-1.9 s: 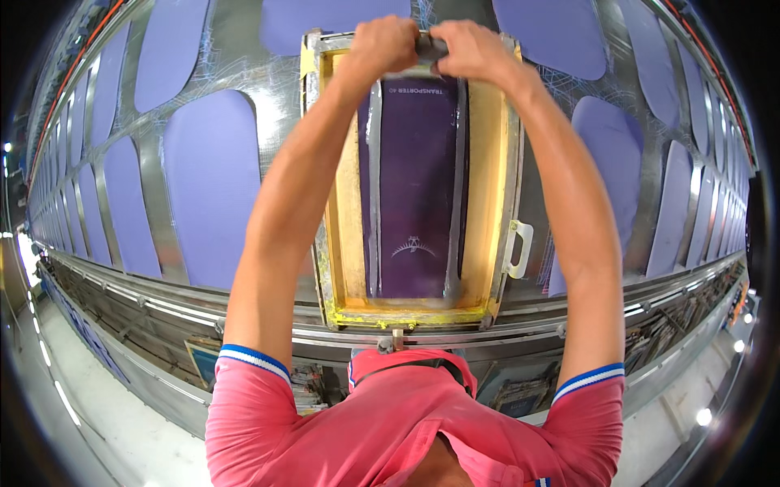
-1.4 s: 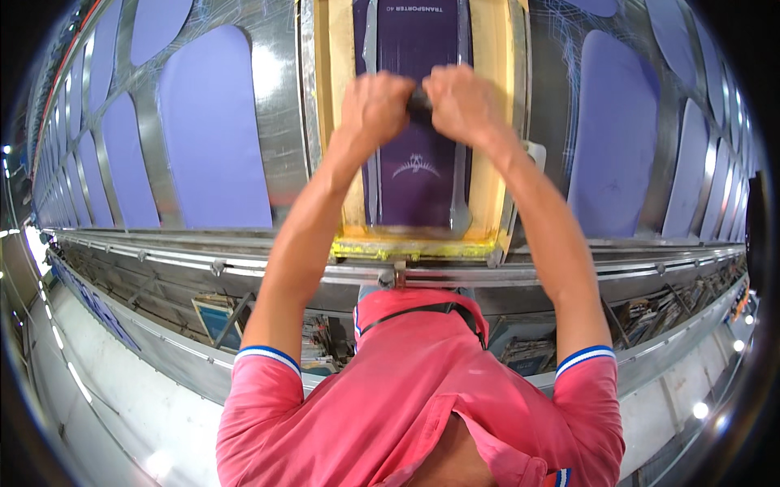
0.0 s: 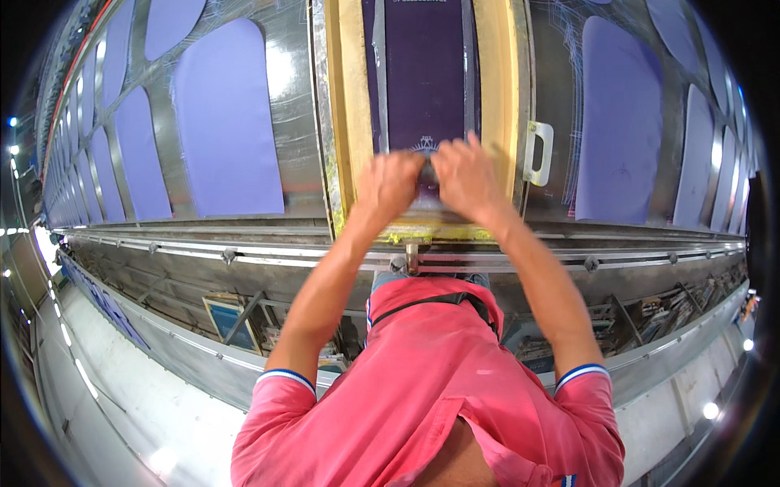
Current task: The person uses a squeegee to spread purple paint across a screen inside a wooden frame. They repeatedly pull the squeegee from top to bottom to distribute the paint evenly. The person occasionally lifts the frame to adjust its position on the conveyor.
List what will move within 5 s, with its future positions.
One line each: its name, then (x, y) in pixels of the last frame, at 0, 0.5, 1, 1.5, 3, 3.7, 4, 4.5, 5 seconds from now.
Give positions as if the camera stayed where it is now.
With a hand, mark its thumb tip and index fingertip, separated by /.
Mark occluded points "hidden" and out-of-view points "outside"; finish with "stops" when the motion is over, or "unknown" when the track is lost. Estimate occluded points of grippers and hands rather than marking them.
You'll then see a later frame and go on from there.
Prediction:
wooden printing screen frame: (424, 91) (424, 117) (245, 124) (250, 112) (238, 108) (238, 108) (238, 108) (238, 108) (229, 117)
grey-handled squeegee: (428, 174) (432, 212) (303, 208) (291, 195) (251, 188) outside (240, 38) (257, 204) (258, 209)
left hand: (408, 174)/(418, 165) (413, 215)/(422, 205) (294, 218)/(295, 213) (282, 203)/(282, 200) (239, 191)/(240, 188) (227, 1)/outside (225, 46)/(235, 34) (249, 212)/(257, 200) (249, 213)/(249, 208)
right hand: (443, 168)/(441, 168) (543, 106)/(545, 110) (403, 95)/(410, 100) (378, 80)/(386, 82) (261, 185)/(263, 183) outside (248, 32)/(251, 31) (256, 202)/(260, 177) (342, 88)/(358, 92)

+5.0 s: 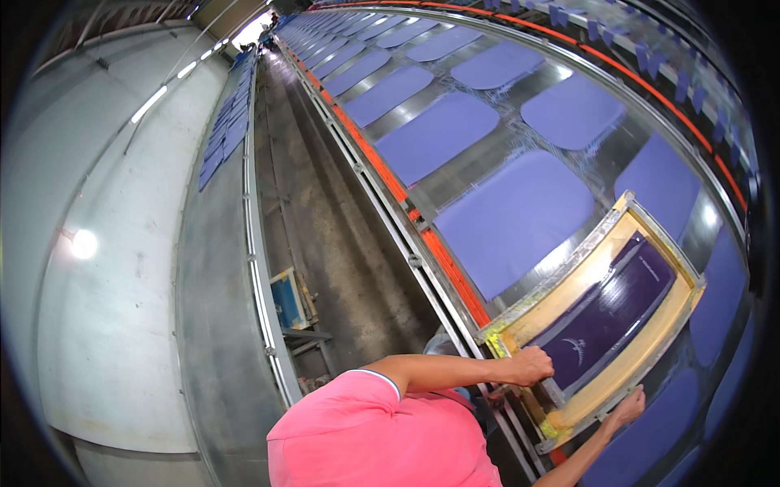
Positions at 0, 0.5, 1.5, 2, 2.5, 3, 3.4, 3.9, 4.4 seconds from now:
wooden printing screen frame: (600, 319) (541, 230) (540, 222) (540, 222) (540, 222) (540, 222) (540, 222) (534, 225) (519, 195)
grey-handled squeegee: (546, 382) (494, 281) (585, 193) (576, 201) (485, 268) (600, 180) (546, 225) (479, 276) (470, 250)
left hand: (536, 375)/(539, 372) (483, 277)/(486, 276) (579, 191)/(582, 192) (566, 191)/(576, 195) (474, 260)/(479, 262) (588, 171)/(597, 176) (536, 215)/(544, 219) (462, 280)/(479, 272) (457, 245)/(462, 244)
right hand: (640, 385)/(634, 390) (591, 302)/(584, 305) (591, 189)/(603, 189) (583, 210)/(583, 209) (490, 280)/(491, 277) (605, 188)/(605, 189) (555, 233)/(554, 230) (569, 287)/(589, 292) (575, 260)/(565, 270)

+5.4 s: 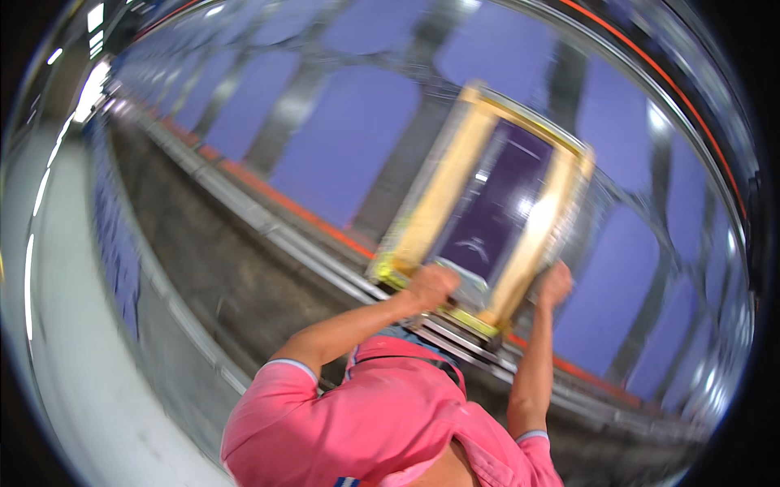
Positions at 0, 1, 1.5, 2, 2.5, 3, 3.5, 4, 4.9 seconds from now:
wooden printing screen frame: (490, 209) (489, 214) (489, 214) (489, 214) (489, 214) (482, 212) (457, 188) (425, 178) (415, 169)
grey-handled squeegee: (457, 282) (501, 204) (476, 248) (533, 133) (452, 290) (456, 295) (411, 289) (391, 273) (488, 88)
left hand: (446, 289)/(451, 286) (489, 197)/(494, 199) (461, 240)/(472, 239) (521, 126)/(527, 125) (439, 288)/(449, 285) (442, 298)/(444, 292) (394, 287)/(397, 284) (379, 269)/(377, 269) (472, 78)/(475, 80)
right hand: (562, 265)/(559, 263) (513, 212)/(511, 212) (488, 256)/(487, 254) (543, 143)/(543, 143) (460, 298)/(462, 292) (556, 257)/(550, 250) (551, 263)/(535, 277) (525, 241)/(516, 256) (488, 93)/(495, 86)

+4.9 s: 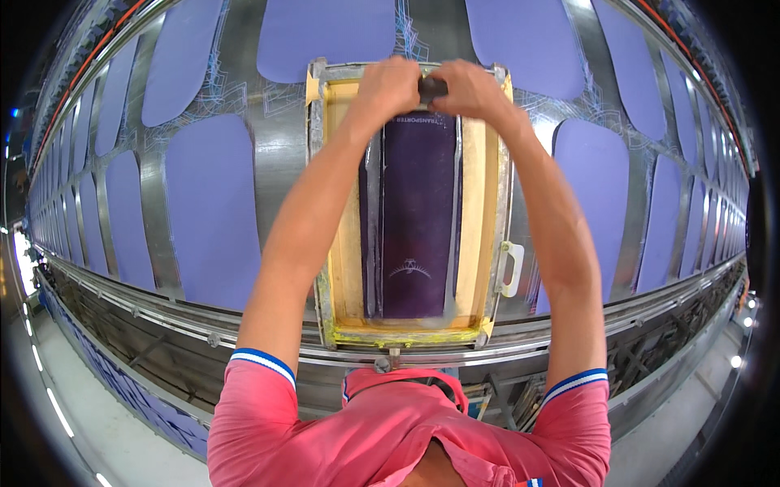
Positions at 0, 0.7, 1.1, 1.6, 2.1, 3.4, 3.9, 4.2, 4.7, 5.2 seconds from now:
wooden printing screen frame: (412, 209) (412, 209) (412, 209) (412, 209) (412, 209) (246, 186) (258, 194) (248, 203) (242, 202) (238, 201)
grey-handled squeegee: (429, 89) (406, 303) (407, 200) (405, 107) (408, 316) (230, 245) (225, 186) (217, 132) (213, 257) (232, 293)
left hand: (406, 84)/(408, 83) (391, 307)/(394, 305) (391, 202)/(396, 197) (386, 110)/(390, 104) (401, 323)/(400, 320) (222, 252)/(225, 248) (219, 191)/(219, 190) (202, 140)/(211, 132) (208, 269)/(210, 257) (223, 301)/(228, 287)
right hand: (434, 98)/(437, 84) (419, 303)/(416, 298) (423, 200)/(423, 198) (422, 110)/(420, 107) (414, 327)/(416, 311) (333, 203)/(336, 214) (343, 222)/(346, 219) (328, 224)/(334, 234) (320, 216)/(328, 221) (315, 208)/(325, 205)

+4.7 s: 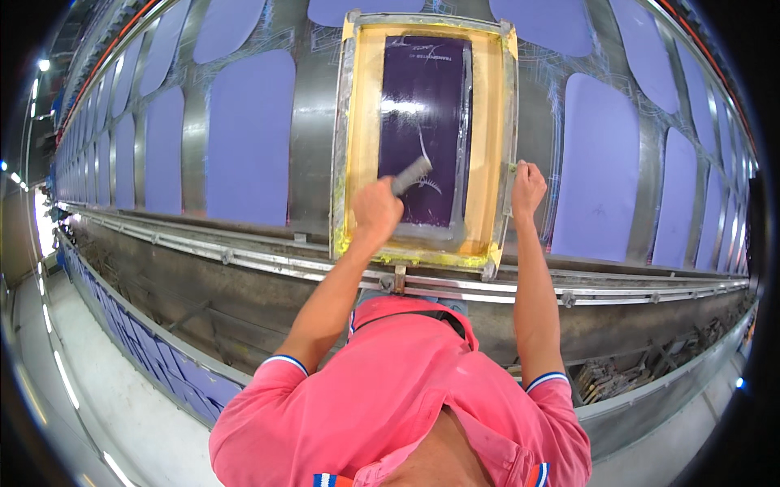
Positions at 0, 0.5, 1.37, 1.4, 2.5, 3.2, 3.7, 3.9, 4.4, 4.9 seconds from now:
wooden printing screen frame: (425, 136) (420, 134) (421, 137) (421, 137) (421, 137) (421, 137) (402, 121) (333, 118) (296, 129) (300, 131)
grey-handled squeegee: (402, 181) (416, 224) (429, 45) (430, 54) (431, 27) (423, 237) (409, 221) (329, 209) (295, 213) (274, 168)
left hand: (392, 194)/(395, 181) (400, 232)/(413, 216) (412, 49)/(414, 47) (412, 59)/(415, 56) (414, 31)/(421, 27) (421, 247)/(420, 241) (396, 229)/(400, 224) (319, 217)/(323, 211) (286, 216)/(287, 214) (264, 179)/(270, 169)
right hand: (524, 162)/(521, 169) (520, 154)/(520, 155) (442, 48)/(442, 46) (443, 58)/(442, 57) (445, 32)/(443, 30) (459, 212)/(466, 187) (519, 135)/(517, 145) (436, 130)/(434, 141) (382, 137)/(384, 147) (367, 135)/(382, 131)

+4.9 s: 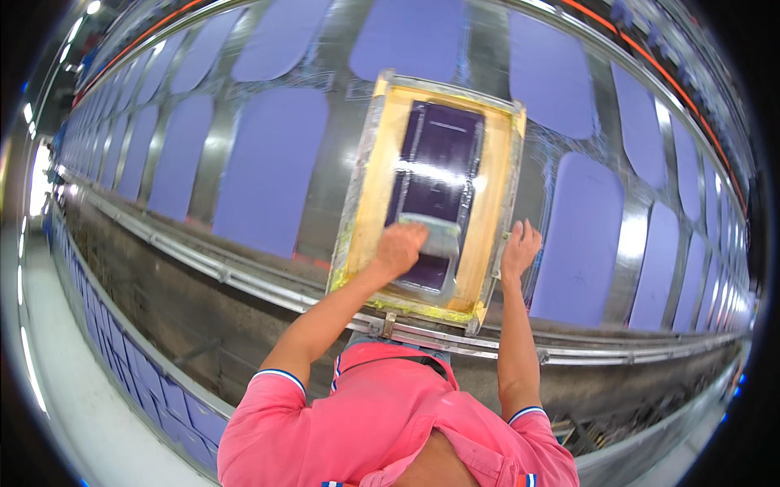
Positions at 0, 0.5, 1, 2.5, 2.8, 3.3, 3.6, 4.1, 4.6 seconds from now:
wooden printing screen frame: (433, 197) (431, 199) (431, 199) (431, 199) (443, 199) (386, 171) (325, 164) (319, 167) (311, 166)
grey-handled squeegee: (429, 235) (466, 98) (428, 229) (413, 290) (427, 282) (371, 265) (309, 245) (299, 246) (328, 122)
left hand: (414, 243)/(423, 235) (450, 99)/(455, 96) (413, 227)/(422, 222) (401, 290)/(413, 282) (408, 287)/(417, 278) (355, 269)/(360, 264) (299, 248)/(302, 246) (292, 254)/(292, 252) (313, 129)/(323, 124)
right hand: (518, 225)/(525, 222) (470, 114)/(474, 103) (442, 230)/(441, 227) (419, 294)/(425, 278) (522, 229)/(524, 230) (481, 206)/(475, 215) (415, 191)/(414, 199) (409, 191)/(410, 196) (345, 109)/(355, 101)

